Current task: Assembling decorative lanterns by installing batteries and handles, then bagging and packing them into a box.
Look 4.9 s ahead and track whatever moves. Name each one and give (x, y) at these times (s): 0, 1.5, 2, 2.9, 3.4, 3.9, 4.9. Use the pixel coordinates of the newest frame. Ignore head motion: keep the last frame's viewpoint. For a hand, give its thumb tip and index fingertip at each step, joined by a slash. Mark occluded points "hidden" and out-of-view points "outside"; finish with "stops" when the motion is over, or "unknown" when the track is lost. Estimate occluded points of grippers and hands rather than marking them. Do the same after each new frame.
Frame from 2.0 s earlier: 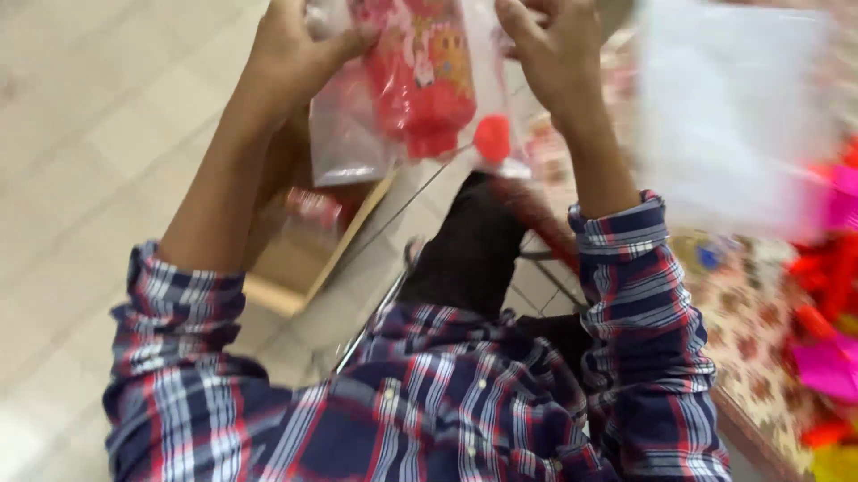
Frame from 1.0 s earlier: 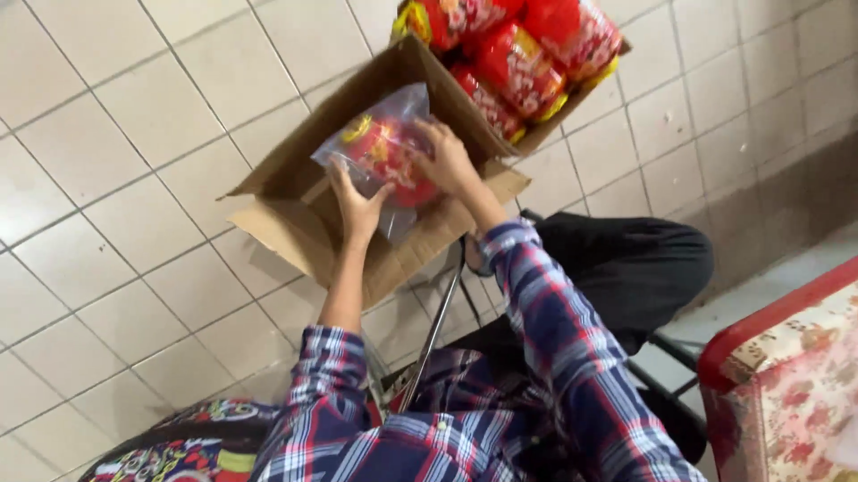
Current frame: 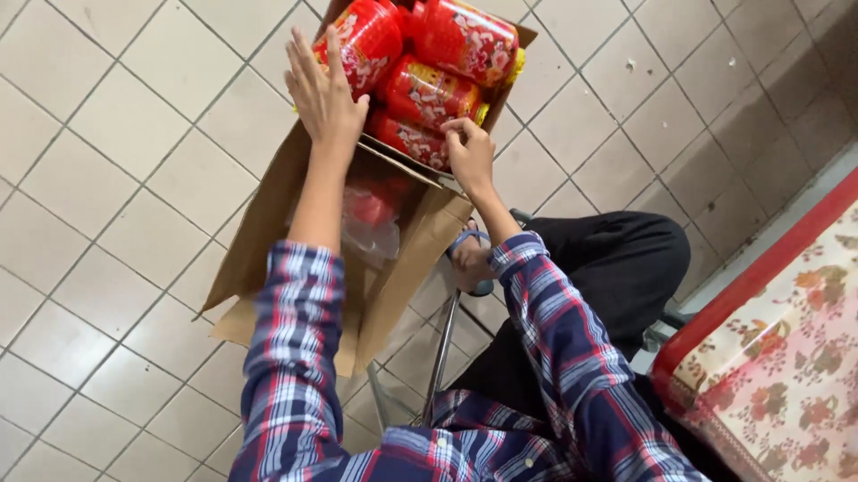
red cylindrical floral lantern: (362, 44) (282, 87) (370, 142) outside outside outside outside
left hand: (367, 94)/(327, 26) (281, 154)/(230, 38) (317, 255)/(256, 52) outside outside outside outside
right hand: (452, 129)/(440, 129) (433, 131)/(435, 94) (398, 126)/(412, 76) outside outside outside outside

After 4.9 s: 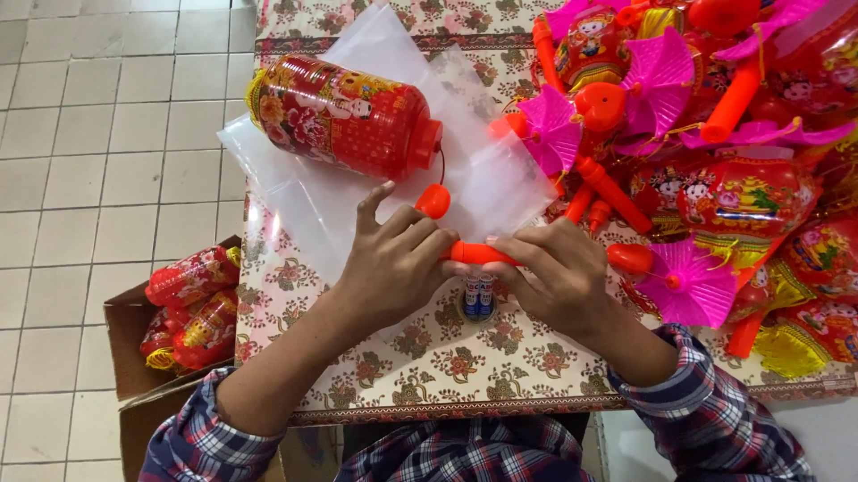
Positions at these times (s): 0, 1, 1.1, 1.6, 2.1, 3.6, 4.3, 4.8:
orange tube lantern handle: (489, 254) (484, 243) (482, 244) (483, 246) (484, 241) (445, 240) (442, 244) (457, 247)
blue and white battery: (472, 297) (472, 297) (472, 297) (472, 297) (472, 297) hidden (495, 263) (524, 267)
blue and white battery: (485, 297) (485, 297) (485, 297) (485, 297) (485, 297) hidden (503, 243) hidden
left hand: (478, 264)/(453, 238) (463, 245)/(444, 229) (460, 239)/(446, 229) (454, 233)/(436, 236) (459, 238)/(440, 229) (468, 250)/(458, 224) (471, 255)/(467, 229) (472, 259)/(475, 238)
right hand: (485, 263)/(489, 235) (479, 252)/(484, 227) (483, 255)/(486, 233) (477, 253)/(480, 231) (479, 250)/(482, 223) (469, 292)/(470, 276) (514, 254)/(524, 231) (532, 275)/(548, 274)

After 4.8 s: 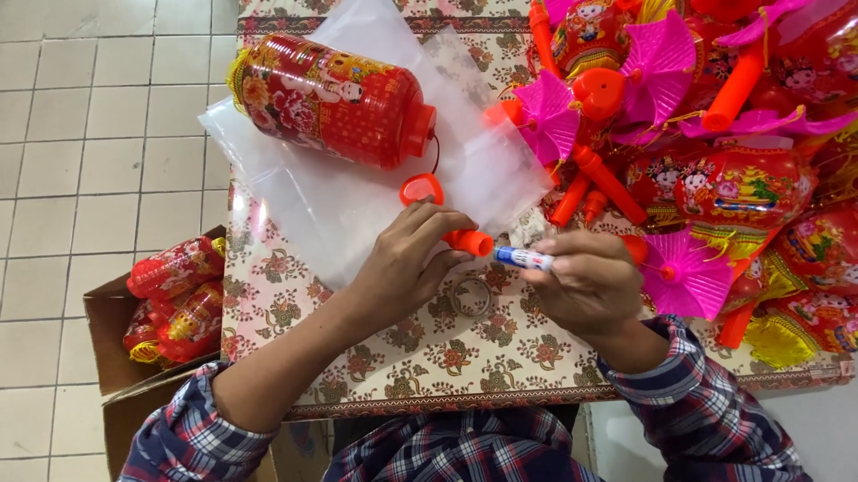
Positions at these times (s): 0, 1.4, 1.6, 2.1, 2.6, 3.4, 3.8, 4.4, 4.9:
orange tube lantern handle: (453, 238) (474, 263) (489, 243) (531, 240) (512, 240) (508, 250) (503, 241) (503, 256) (503, 254)
blue and white battery: (523, 258) (480, 270) (496, 235) (487, 231) hidden hidden hidden hidden hidden
left hand: (468, 250)/(472, 229) (471, 281)/(483, 252) (369, 242)/(424, 191) (454, 262)/(476, 223) (459, 247)/(459, 224) (460, 252)/(467, 235) (453, 246)/(459, 228) (461, 252)/(464, 237) (462, 253)/(464, 235)
right hand: (530, 267)/(547, 266) (477, 267)/(498, 226) (481, 265)/(501, 229) (524, 249)/(516, 224) (496, 248)/(503, 224) (494, 257)/(492, 230) (486, 247)/(489, 226) (489, 250)/(477, 239) (495, 249)/(480, 238)

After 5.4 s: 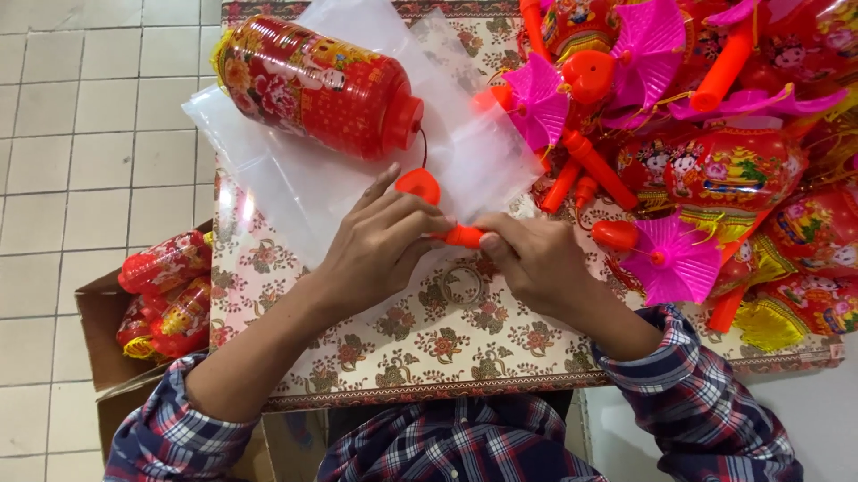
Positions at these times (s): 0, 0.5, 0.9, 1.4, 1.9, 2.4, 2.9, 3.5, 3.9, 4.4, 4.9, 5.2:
red cylindrical floral lantern: (319, 88) (319, 88) (319, 88) (323, 92) (387, 111) (441, 180) (436, 188) (319, 98) (324, 83) stops
orange tube lantern handle: (491, 241) (495, 241) (496, 252) (500, 232) (527, 199) (555, 191) (556, 197) (515, 209) (498, 229) stops
left hand: (451, 240)/(447, 227) (452, 239)/(450, 229) (447, 251)/(453, 249) (307, 136)/(349, 35) (393, 146)/(322, 16) (415, 192)/(421, 133) (410, 203)/(405, 123) (349, 152)/(350, 61) (482, 253)/(495, 188) (476, 238)/(454, 211) (474, 233)/(457, 209) (475, 235)/(463, 210)
right hand: (485, 241)/(471, 229) (473, 247)/(470, 227) (485, 230)/(474, 267) (503, 215)/(477, 244) (535, 208)/(506, 168) (560, 196)/(534, 171) (568, 199)/(534, 175) (506, 208)/(489, 205) (501, 221)/(482, 207) (471, 243)/(474, 203) (471, 237)/(479, 195) (479, 235)/(472, 208)

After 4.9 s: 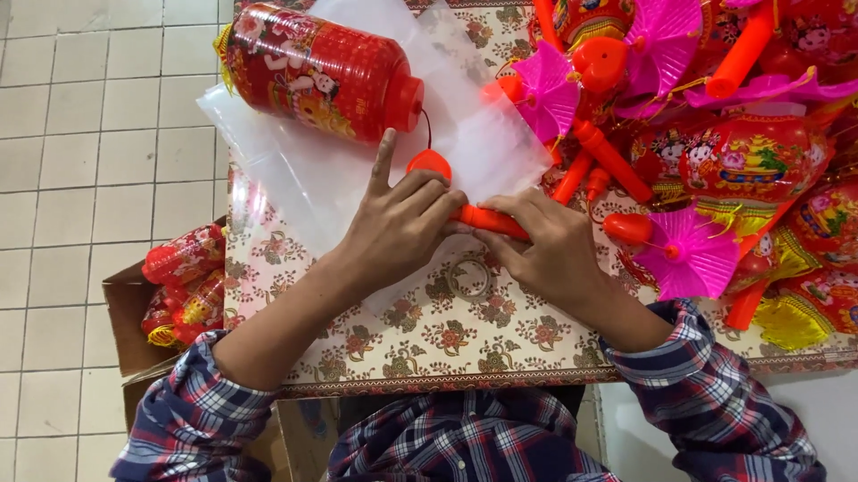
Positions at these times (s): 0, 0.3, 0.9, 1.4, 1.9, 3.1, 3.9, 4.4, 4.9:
orange tube lantern handle: (501, 224) (502, 224) (500, 226) (495, 227) (495, 227) (509, 233) (431, 203) (425, 193) (439, 212)
blue and white battery: hidden hidden hidden hidden hidden (492, 212) (527, 227) (495, 253) (468, 275)
left hand: (477, 225)/(460, 201) (478, 226)/(466, 201) (479, 228)/(458, 205) (476, 224)/(452, 207) (478, 224)/(452, 208) (471, 210)/(461, 193) (442, 228)/(423, 204) (440, 211)/(422, 173) (466, 216)/(449, 219)
right hand: (474, 229)/(482, 186) (481, 226)/(475, 200) (471, 231)/(476, 208) (469, 230)/(471, 206) (473, 230)/(476, 207) (484, 226)/(495, 191) (539, 223)/(547, 204) (459, 294)/(459, 286) (492, 225)/(467, 212)

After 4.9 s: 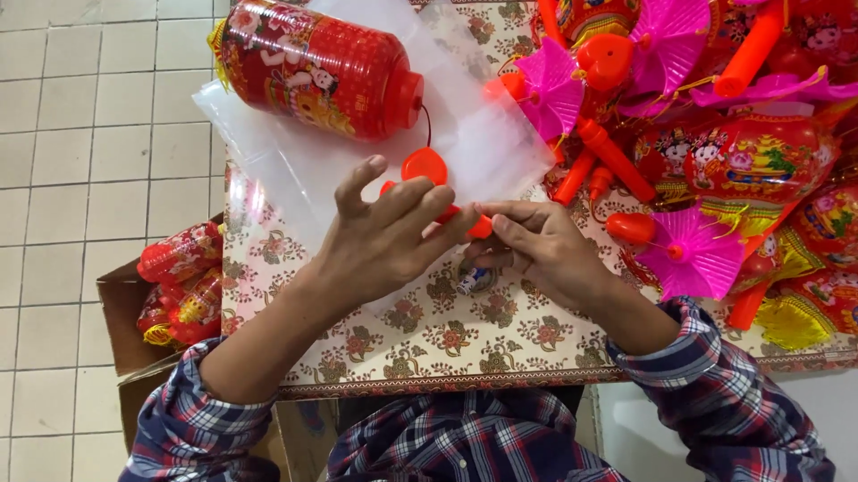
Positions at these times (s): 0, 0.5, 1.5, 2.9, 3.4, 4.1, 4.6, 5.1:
orange tube lantern handle: (440, 212) (414, 173) (428, 172) (507, 236) (510, 224) (510, 220) (509, 211) (507, 206)
blue and white battery: hidden (519, 243) (481, 293) (478, 275) stops
left hand: (468, 216)/(451, 219) (416, 192)/(405, 174) (421, 185)/(435, 159) (452, 250)/(443, 218) (454, 238)/(452, 210) (459, 225)/(450, 202) (455, 217)/(444, 195) (454, 214)/(441, 190)
right hand: (493, 225)/(468, 212) (498, 234)/(501, 238) (474, 336)/(476, 289) (505, 239)/(501, 219) (501, 227)/(504, 203) (531, 230)/(530, 198) (543, 193)/(544, 182) (554, 187)/(541, 212)

